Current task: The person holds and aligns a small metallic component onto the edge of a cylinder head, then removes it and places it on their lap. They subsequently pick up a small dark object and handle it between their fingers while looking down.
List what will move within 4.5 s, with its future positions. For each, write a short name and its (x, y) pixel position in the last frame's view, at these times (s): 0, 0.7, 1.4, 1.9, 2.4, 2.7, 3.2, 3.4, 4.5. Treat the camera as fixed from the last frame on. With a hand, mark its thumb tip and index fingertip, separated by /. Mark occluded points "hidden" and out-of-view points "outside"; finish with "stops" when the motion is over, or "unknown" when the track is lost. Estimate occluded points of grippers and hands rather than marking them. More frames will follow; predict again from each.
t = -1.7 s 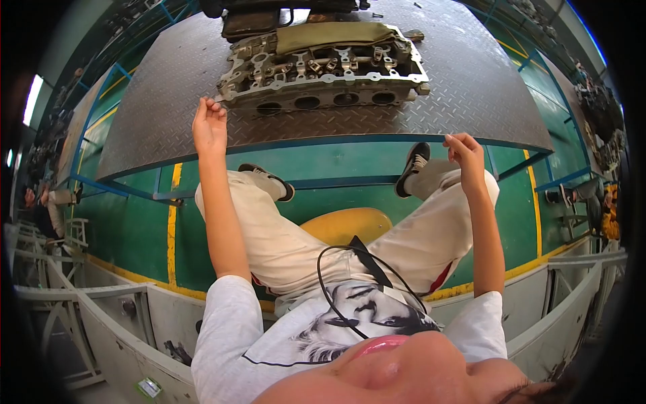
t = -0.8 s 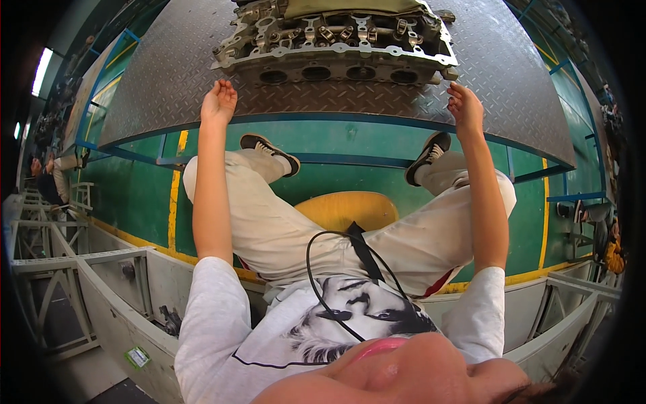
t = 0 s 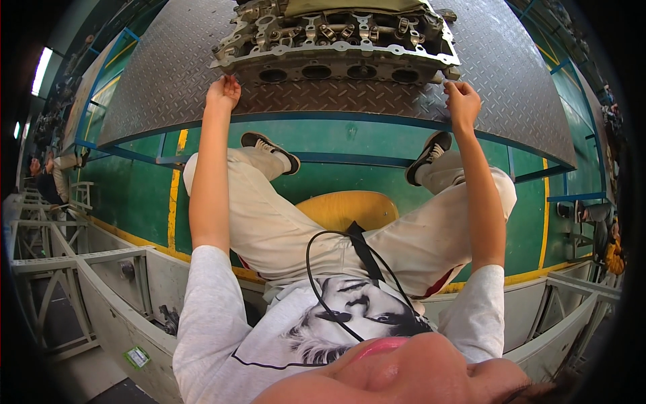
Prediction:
small metal bolt: (445, 85) (448, 85) (452, 83) (447, 82) (452, 83) (444, 84) (448, 81) (447, 89) (404, 165)
small dark bolt: (229, 79) (216, 82) (225, 79) (221, 84) (221, 79) (224, 79) (223, 74) (228, 81) (258, 142)
left hand: (220, 77)/(225, 75) (209, 79)/(214, 80) (217, 79)/(221, 77) (211, 83)/(216, 80) (212, 79)/(217, 77) (216, 80)/(220, 78) (215, 73)/(219, 72) (218, 80)/(222, 78) (252, 139)/(258, 140)
right hand: (449, 83)/(448, 88) (450, 85)/(448, 91) (455, 84)/(454, 91) (451, 83)/(452, 87) (455, 82)/(456, 87) (447, 86)/(450, 91) (451, 80)/(453, 84) (450, 90)/(453, 93) (406, 164)/(411, 167)

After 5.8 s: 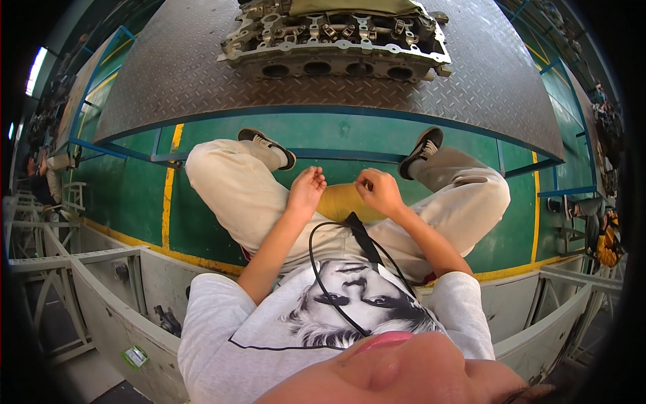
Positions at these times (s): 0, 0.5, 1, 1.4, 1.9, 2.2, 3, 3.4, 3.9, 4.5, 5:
small metal bolt: (357, 183) (357, 181) (356, 183) (362, 176) (372, 172) (375, 169) (388, 167) (390, 174) (394, 182) (422, 170) (437, 163)
small dark bolt: (317, 168) (327, 167) (337, 167) (345, 166) (348, 199) (348, 189) (349, 162) (349, 149) (330, 177) (314, 183) (305, 184)
left hand: (312, 168)/(313, 170) (337, 129)/(321, 124) (353, 125)/(349, 127) (346, 163)/(345, 172) (349, 198)/(348, 204) (349, 200)/(351, 206) (356, 134)/(341, 122) (349, 145)/(349, 155) (329, 177)/(330, 180) (312, 184)/(315, 184) (304, 185)/(303, 185)
right hand: (360, 184)/(363, 184) (361, 182)/(366, 182) (360, 185)/(364, 184) (365, 177)/(369, 177) (375, 171)/(375, 176) (377, 170)/(376, 173) (389, 166)/(390, 172) (394, 173)/(393, 178) (396, 181)/(395, 186) (424, 171)/(421, 171) (442, 163)/(439, 164)

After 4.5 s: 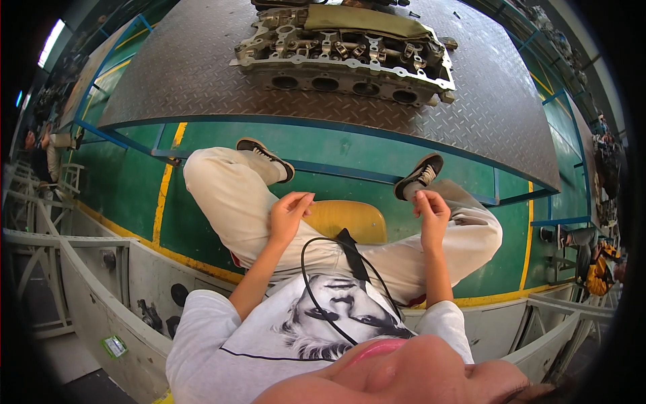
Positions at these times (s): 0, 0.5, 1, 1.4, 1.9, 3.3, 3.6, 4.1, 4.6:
small metal bolt: (418, 193) (434, 188) (433, 192) (432, 197) (489, 169) hidden hidden (452, 81) (448, 90)
small dark bolt: (311, 197) (302, 197) (295, 198) (298, 199) (259, 171) hidden (224, 98) stops
left hand: (309, 197)/(312, 198) (301, 197)/(300, 198) (294, 198)/(292, 200) (296, 200)/(294, 199) (258, 172)/(256, 171) (224, 87)/(218, 92) (228, 95)/(222, 100) stops
right hand: (420, 195)/(417, 194) (438, 187)/(436, 189) (437, 193)/(437, 197) (434, 198)/(435, 204) (491, 171)/(487, 170) (449, 104)/(449, 106) (457, 84)/(452, 85) (456, 84)/(455, 88) (449, 92)/(451, 94)

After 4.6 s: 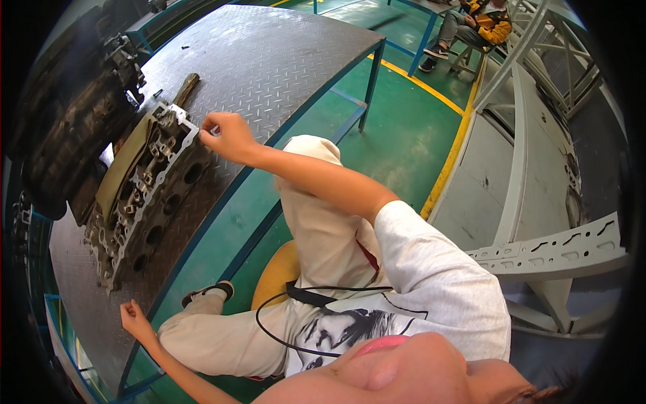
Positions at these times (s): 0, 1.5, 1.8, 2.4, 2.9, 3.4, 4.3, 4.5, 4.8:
small metal bolt: (201, 131) hidden (213, 150) (227, 115) hidden hidden (220, 145) stops
small dark bolt: (131, 303) hidden (128, 291) (127, 301) (110, 307) (93, 314) (119, 290) stops
left hand: (131, 301)/(133, 307) (125, 282)/(125, 281) (129, 290)/(131, 294) (129, 298)/(131, 302) (115, 302)/(115, 306) (92, 311)/(96, 315) (119, 286)/(122, 289) (117, 287)/(118, 290) (117, 287)/(116, 290)
right hand: (202, 133)/(208, 129) (212, 143)/(214, 145) (215, 145)/(216, 147) (230, 112)/(230, 117) (220, 326)/(199, 315) (218, 206)/(230, 219) (220, 144)/(227, 146) (217, 143)/(223, 141) (218, 140)/(222, 138)

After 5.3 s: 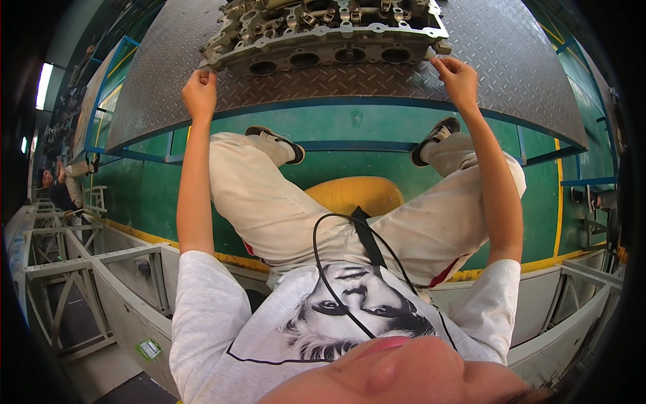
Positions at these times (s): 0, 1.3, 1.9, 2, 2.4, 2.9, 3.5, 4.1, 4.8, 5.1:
small metal bolt: (431, 59) (393, 132) (432, 150) (440, 153) (476, 172) (508, 181) (520, 192) (530, 197) hidden hidden
small dark bolt: (209, 73) hidden hidden hidden (214, 122) (212, 123) (214, 121) (214, 124) (233, 126) (254, 142)
left hand: (212, 72)/(208, 76) (238, 123)/(233, 124) (268, 148)/(265, 149) (242, 132)/(239, 133) (215, 121)/(216, 123) (213, 123)/(214, 124) (216, 120)/(217, 123) (216, 122)/(218, 124) (231, 122)/(235, 123) (255, 139)/(255, 141)
right hand: (433, 59)/(435, 62) (394, 132)/(402, 137) (352, 168)/(360, 169) (392, 149)/(398, 148) (478, 179)/(478, 178) (507, 189)/(504, 189) (523, 199)/(520, 196) (532, 204)/(529, 199) (565, 197)/(560, 197) (583, 193)/(577, 190)

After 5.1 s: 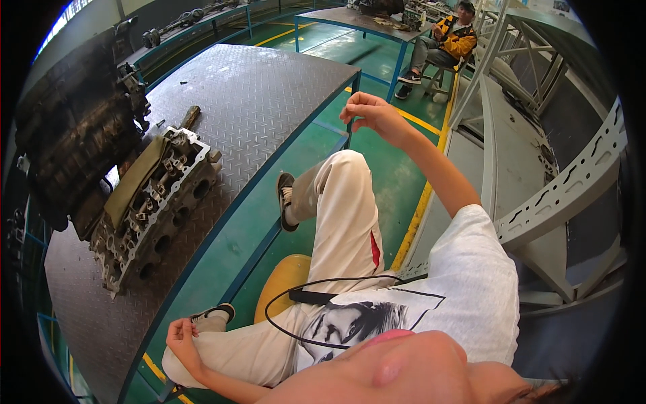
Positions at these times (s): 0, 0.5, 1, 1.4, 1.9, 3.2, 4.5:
small dark bolt: (187, 322) (196, 321) (183, 322) (170, 280) (177, 225) (176, 227) hidden
left hand: (185, 320)/(187, 321) (197, 320)/(196, 319) (177, 318)/(181, 318) (166, 284)/(169, 281) (180, 234)/(184, 235) (177, 233)/(179, 226) (249, 246)/(250, 248)
right hand: (351, 104)/(349, 108) (346, 112)/(345, 113) (338, 107)/(334, 110) (236, 195)/(235, 191) (188, 227)/(189, 224) (181, 230)/(183, 227) (350, 121)/(353, 121)

